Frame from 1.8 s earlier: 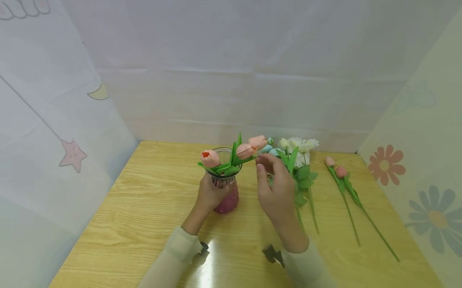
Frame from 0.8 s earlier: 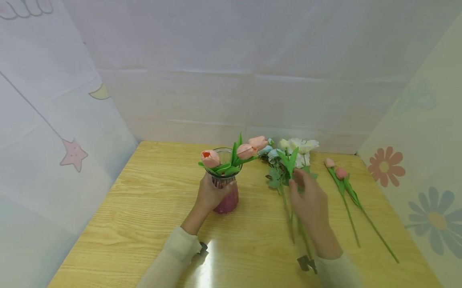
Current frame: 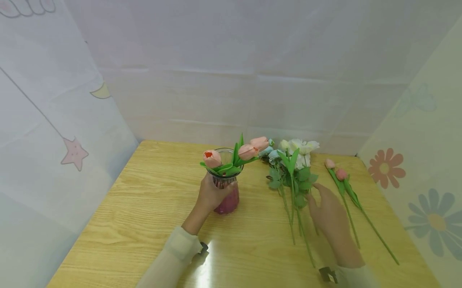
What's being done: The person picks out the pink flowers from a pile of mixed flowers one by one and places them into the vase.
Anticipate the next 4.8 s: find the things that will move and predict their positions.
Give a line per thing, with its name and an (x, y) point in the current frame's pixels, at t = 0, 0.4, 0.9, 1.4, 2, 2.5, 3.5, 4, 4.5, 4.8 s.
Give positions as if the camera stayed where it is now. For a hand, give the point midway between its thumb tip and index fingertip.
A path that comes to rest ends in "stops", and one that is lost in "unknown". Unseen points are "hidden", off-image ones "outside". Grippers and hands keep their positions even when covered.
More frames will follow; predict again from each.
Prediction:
deep pink tulip: (358, 205) (358, 205) (358, 205) (358, 205) (358, 205) (358, 205) hidden hidden (371, 193) (378, 189)
right hand: (318, 189) (330, 198) (343, 205) (352, 206) (357, 212) (372, 223) unknown

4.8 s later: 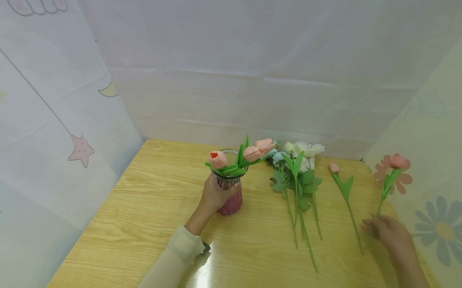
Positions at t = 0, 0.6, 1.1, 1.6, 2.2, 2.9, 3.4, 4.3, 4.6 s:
deep pink tulip: (384, 194) (380, 186) (373, 176) (365, 166) (356, 156) (336, 146) (322, 136) (297, 130) (284, 134)
right hand: (380, 216) (365, 208) (356, 201) (347, 194) (336, 185) (317, 176) (298, 168) (265, 156) (257, 155)

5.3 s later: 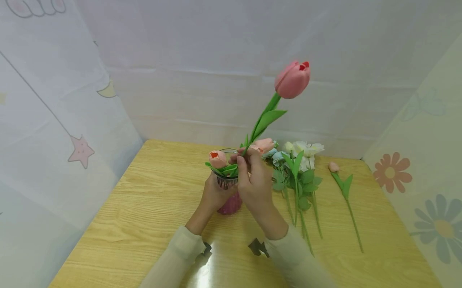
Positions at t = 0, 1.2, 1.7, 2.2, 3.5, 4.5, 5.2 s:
deep pink tulip: (257, 132) (241, 165) (237, 168) stops
right hand: (243, 155) (237, 155) (243, 156) (257, 160) (291, 173) (323, 193) (343, 200)

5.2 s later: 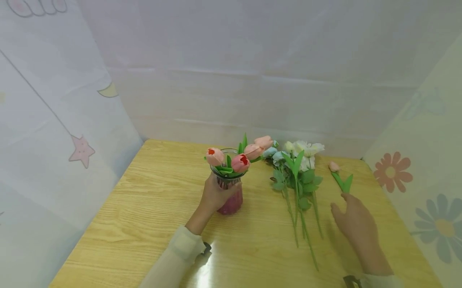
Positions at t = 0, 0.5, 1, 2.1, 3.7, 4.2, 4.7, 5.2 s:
pale pink tulip: (346, 191) (346, 191) (346, 191) (346, 191) hidden hidden hidden (358, 195)
right hand: (344, 200) (353, 206) (359, 211) (361, 219) unknown

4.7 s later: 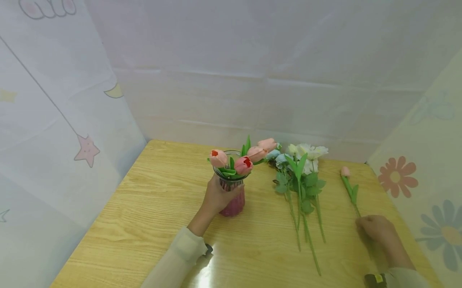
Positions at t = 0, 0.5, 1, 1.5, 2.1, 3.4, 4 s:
pale pink tulip: hidden (362, 199) (361, 194) (359, 188) (354, 176) (331, 148) (322, 139)

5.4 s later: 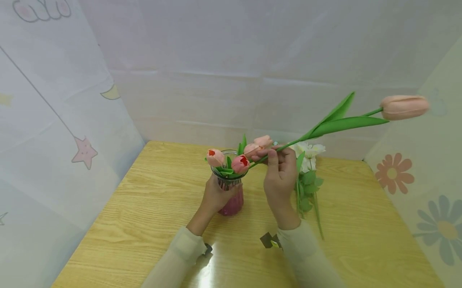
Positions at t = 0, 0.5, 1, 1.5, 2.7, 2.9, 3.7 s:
pale pink tulip: (309, 135) (290, 137) (278, 136) (271, 141) (256, 163) (254, 163) (252, 163)
right hand: (276, 149) (263, 154) (257, 155) (254, 156) (249, 163) (254, 168) (259, 174)

